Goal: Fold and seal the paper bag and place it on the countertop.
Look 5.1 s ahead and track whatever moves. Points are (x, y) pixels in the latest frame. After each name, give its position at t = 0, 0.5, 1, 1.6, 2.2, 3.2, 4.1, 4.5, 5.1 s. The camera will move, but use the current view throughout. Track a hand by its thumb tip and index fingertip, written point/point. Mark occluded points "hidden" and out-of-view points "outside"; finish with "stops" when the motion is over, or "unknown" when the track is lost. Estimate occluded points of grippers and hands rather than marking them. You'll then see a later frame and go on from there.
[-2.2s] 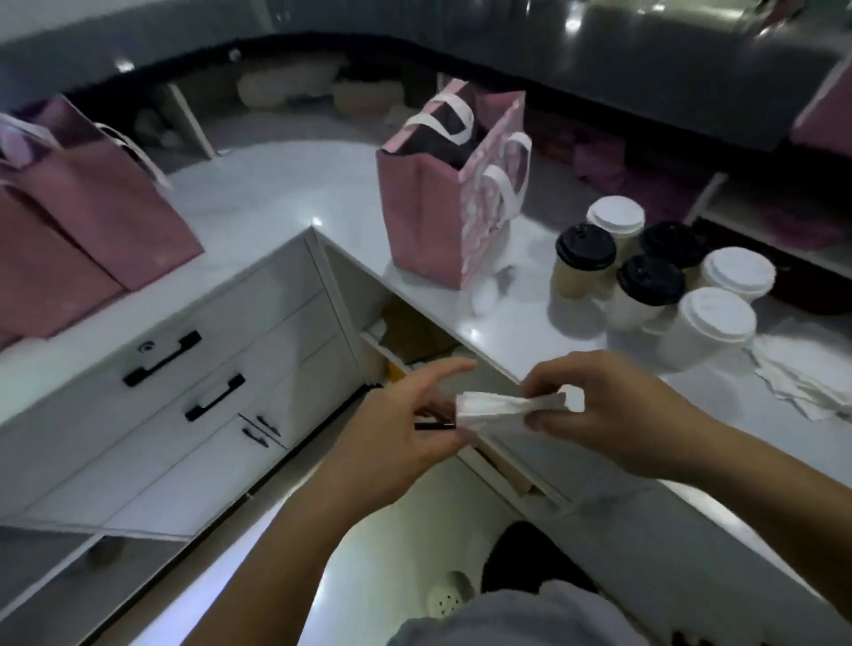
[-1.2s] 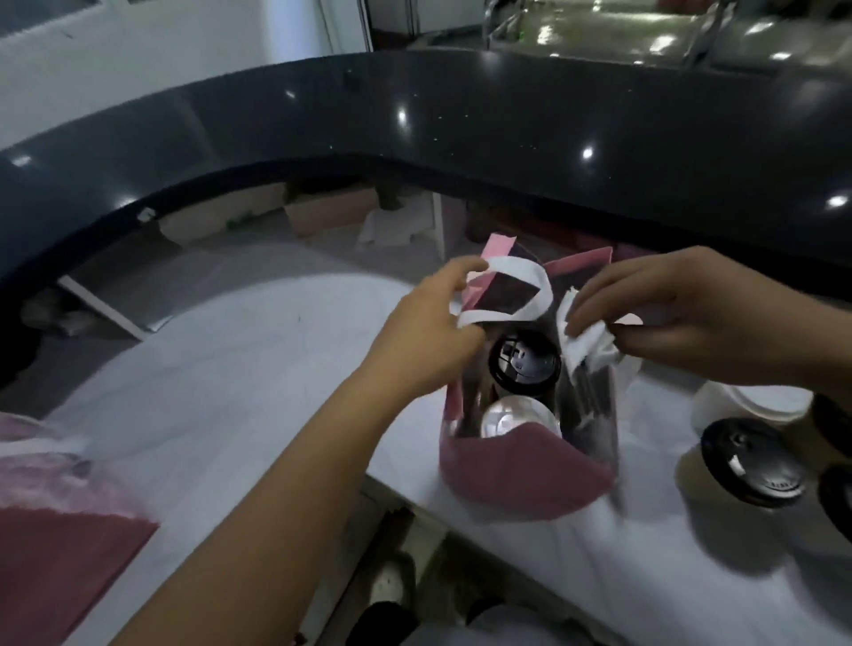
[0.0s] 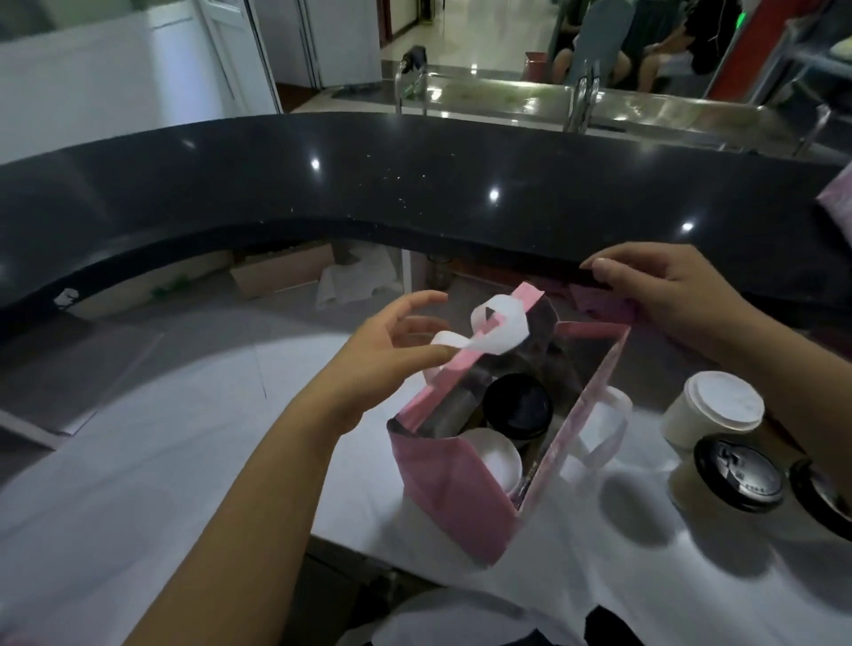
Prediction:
pink paper bag with white handles: (506, 426) (509, 412) (510, 416) (504, 411) (493, 405) (518, 439) (504, 422) (498, 423) (508, 429)
left hand: (462, 341)/(451, 291) (423, 549)/(408, 488) (489, 529)/(430, 460) (450, 436)/(442, 401) (388, 408)/(399, 387) (415, 424)/(425, 415) (464, 395)/(457, 378) (420, 410)/(421, 394) (410, 401)/(393, 393)
right hand: (592, 267)/(577, 272) (587, 348)/(566, 361) (609, 421)/(570, 390) (566, 353)/(547, 346) (541, 321)/(527, 311) (565, 341)/(550, 336) (530, 371)/(513, 368) (548, 371)/(527, 363) (584, 358)/(555, 359)

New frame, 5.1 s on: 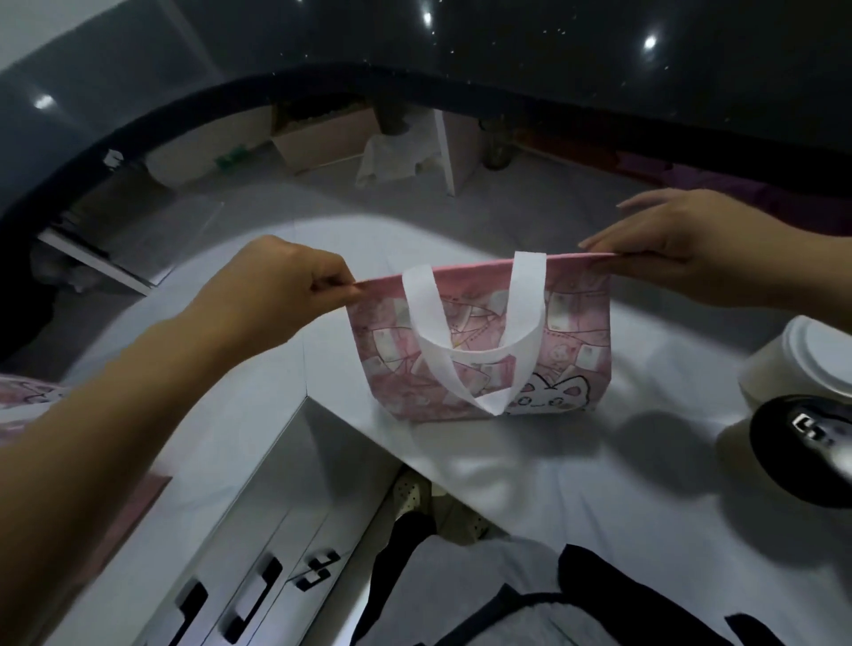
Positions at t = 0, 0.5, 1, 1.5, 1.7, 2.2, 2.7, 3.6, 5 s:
pink paper bag with white handles: (482, 340) (444, 340) (424, 344) (414, 342) (432, 331) (475, 321) (475, 331) (559, 256) outside
left hand: (359, 290)/(353, 281) (303, 227)/(313, 215) (331, 445)/(342, 418) (373, 456)/(374, 463) (381, 443)/(381, 452) (341, 378)/(356, 372) (405, 307)/(434, 323) (440, 214)/(492, 231) outside
right hand: (584, 262)/(565, 263) (525, 344)/(526, 344) (496, 433)/(507, 412) (504, 414)/(516, 433) (518, 418)/(525, 437) (537, 459)/(528, 474) (542, 333)/(550, 315) (645, 315)/(664, 240) outside

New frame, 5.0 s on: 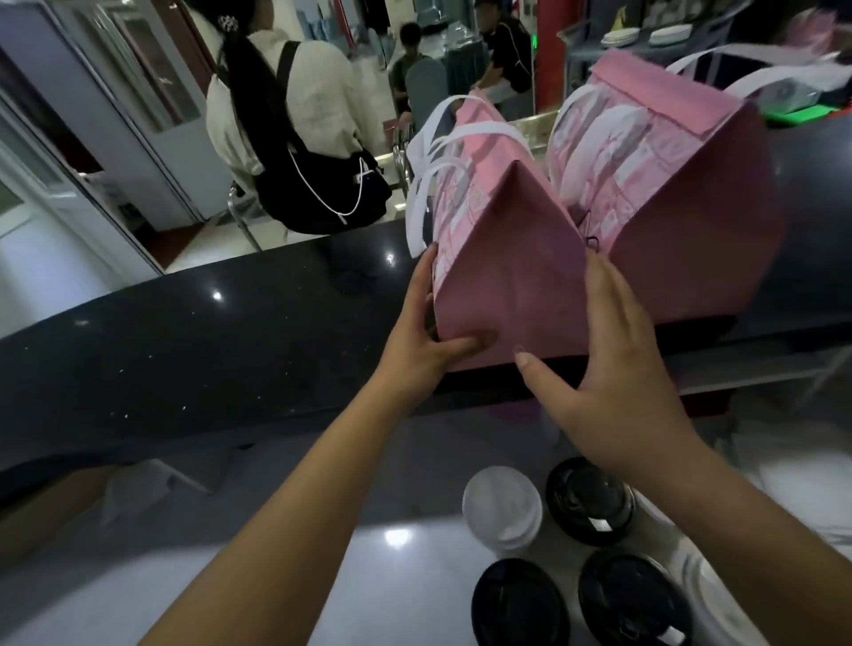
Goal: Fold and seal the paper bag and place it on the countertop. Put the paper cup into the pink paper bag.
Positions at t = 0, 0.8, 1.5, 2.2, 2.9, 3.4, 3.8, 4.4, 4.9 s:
white paper cup with white lid: (503, 509) (503, 509) (503, 509) (503, 509) (503, 509) (503, 509) (503, 509) (485, 504) (497, 490)
left hand: (489, 340)/(438, 247) outside unknown
right hand: (521, 355)/(587, 251) outside/(318, 625) unknown

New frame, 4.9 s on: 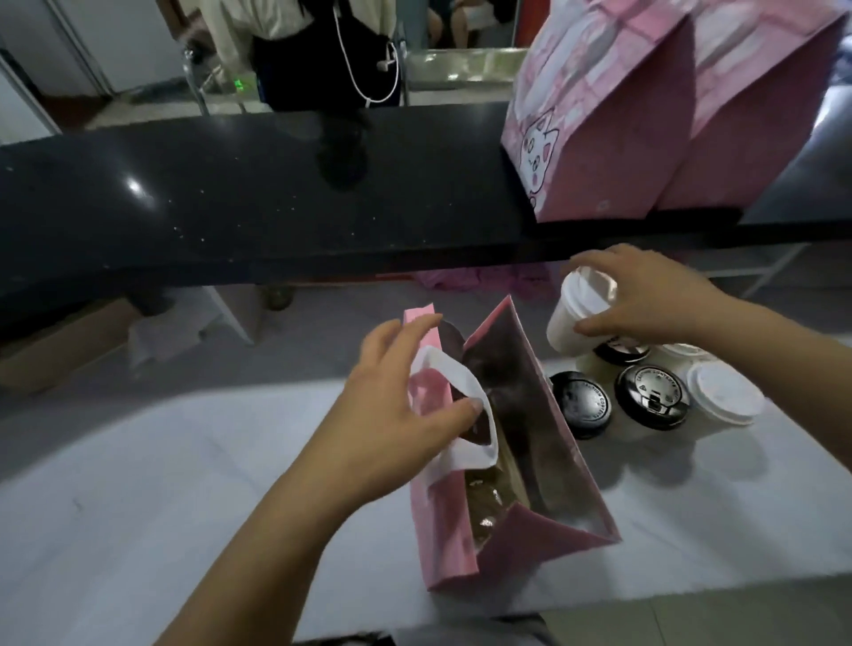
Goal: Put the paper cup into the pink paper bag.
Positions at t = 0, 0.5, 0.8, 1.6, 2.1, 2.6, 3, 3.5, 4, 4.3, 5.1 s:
pink paper bag with white handles: (499, 453) (466, 461) (415, 465) (416, 441) (418, 451) (425, 453) (446, 464) (467, 459) (458, 458) (440, 465) (458, 462)
white paper cup with white lid: (580, 310) (560, 298) (454, 415) (469, 494) (459, 519) (456, 526) (474, 515) stops
tan paper cup with black lid: (579, 406) (579, 406) (579, 406) (579, 406) (579, 406) (579, 406) (579, 406) (571, 408) (525, 275) (453, 424) (446, 445)
left hand: (487, 397)/(448, 303) (413, 395)/(418, 332) (374, 409)/(390, 338) (357, 406)/(360, 336) (362, 405)/(355, 338) (371, 407)/(365, 344) (374, 392)/(365, 333) (367, 397)/(368, 344) (367, 391)/(366, 342) (356, 401)/(360, 343) (354, 393)/(355, 343)
right hand: (575, 332)/(562, 269) (527, 334)/(525, 222) (423, 453)/(392, 361) (469, 510)/(443, 444) (456, 540)/(450, 476) (448, 557)/(442, 476) (437, 423)/(422, 380) (576, 437)/(538, 373) (532, 336)/(498, 205) (463, 476)/(411, 380) (460, 442)/(422, 412)

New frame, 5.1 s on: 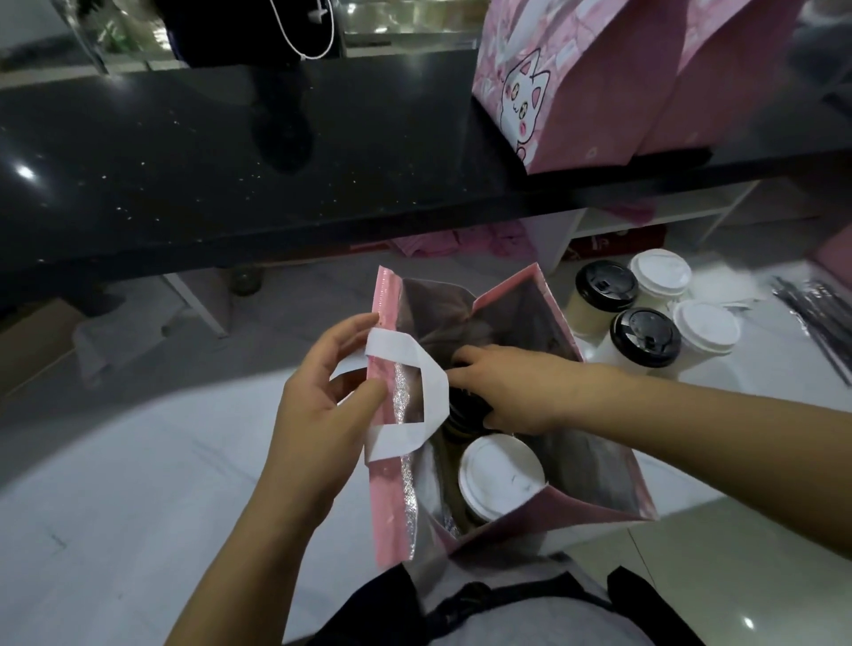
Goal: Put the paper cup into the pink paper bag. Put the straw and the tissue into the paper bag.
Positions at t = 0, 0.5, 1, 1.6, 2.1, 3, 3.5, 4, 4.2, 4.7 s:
pink paper bag with white handles: (495, 424) (487, 419) (500, 412) outside stops
tan paper cup with black lid: (466, 410) (463, 411) (469, 408) (547, 437) (694, 490) hidden hidden hidden hidden hidden
pair of dark wrapped straws: hidden hidden hidden hidden (818, 334) (818, 334) (823, 326) (840, 372) outside outside
left hand: (380, 369)/(378, 314) (380, 375)/(378, 322) (381, 380)/(374, 323) (449, 390)/(434, 286) outside outside (850, 355)/(834, 326) outside/(843, 355) outside outside
right hand: (481, 405)/(437, 381) (478, 408)/(444, 388) (477, 411)/(449, 383) (587, 418)/(578, 326) outside outside outside outside outside outside

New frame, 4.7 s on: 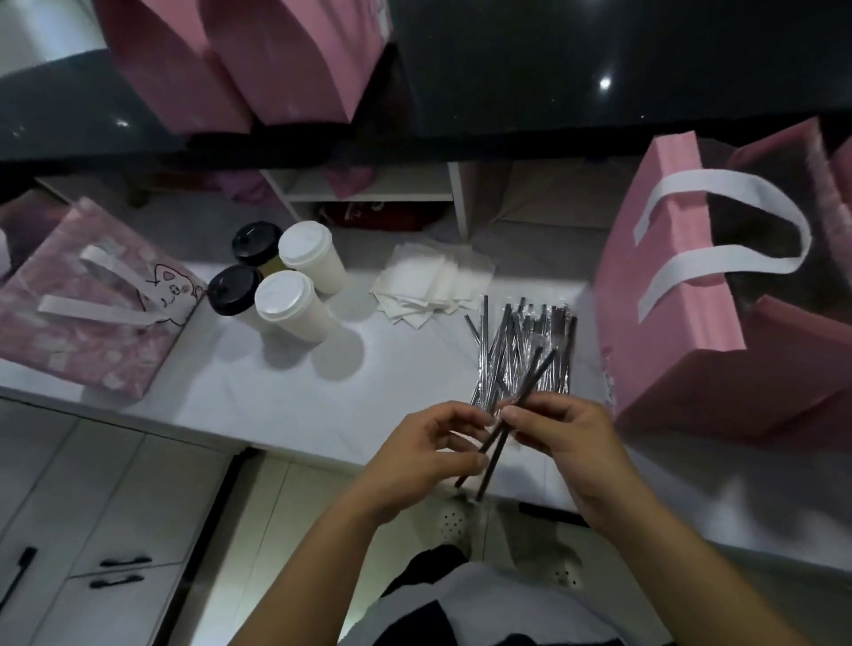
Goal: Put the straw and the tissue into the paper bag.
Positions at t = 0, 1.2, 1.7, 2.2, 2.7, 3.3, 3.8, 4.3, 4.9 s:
pair of dark wrapped straws: (506, 424) (522, 420) (475, 413) (488, 423) (487, 400) (545, 431) (526, 423) (513, 481) (434, 548)
white folded tissue: (419, 277) (397, 280) (460, 413) (475, 415) (484, 406) (521, 429) (496, 432) (542, 457) (457, 569)
white folded tissue: hidden hidden (393, 272) (393, 272) (393, 272) (426, 278) (424, 326) (479, 525) (387, 599)
left hand: (481, 462)/(490, 425) (377, 275)/(372, 275) (446, 384)/(453, 384) (476, 425)/(480, 372) (459, 395)/(463, 353) (419, 294)/(423, 292) (432, 322)/(443, 323) (471, 459)/(483, 457) (387, 527)/(415, 534)
right hand: (504, 412)/(498, 402) (506, 425)/(502, 408) (460, 420)/(466, 407) (472, 409)/(494, 372) (476, 397)/(483, 388) (532, 427)/(541, 406) (502, 441)/(515, 432) (509, 483)/(509, 461) (419, 547)/(421, 508)

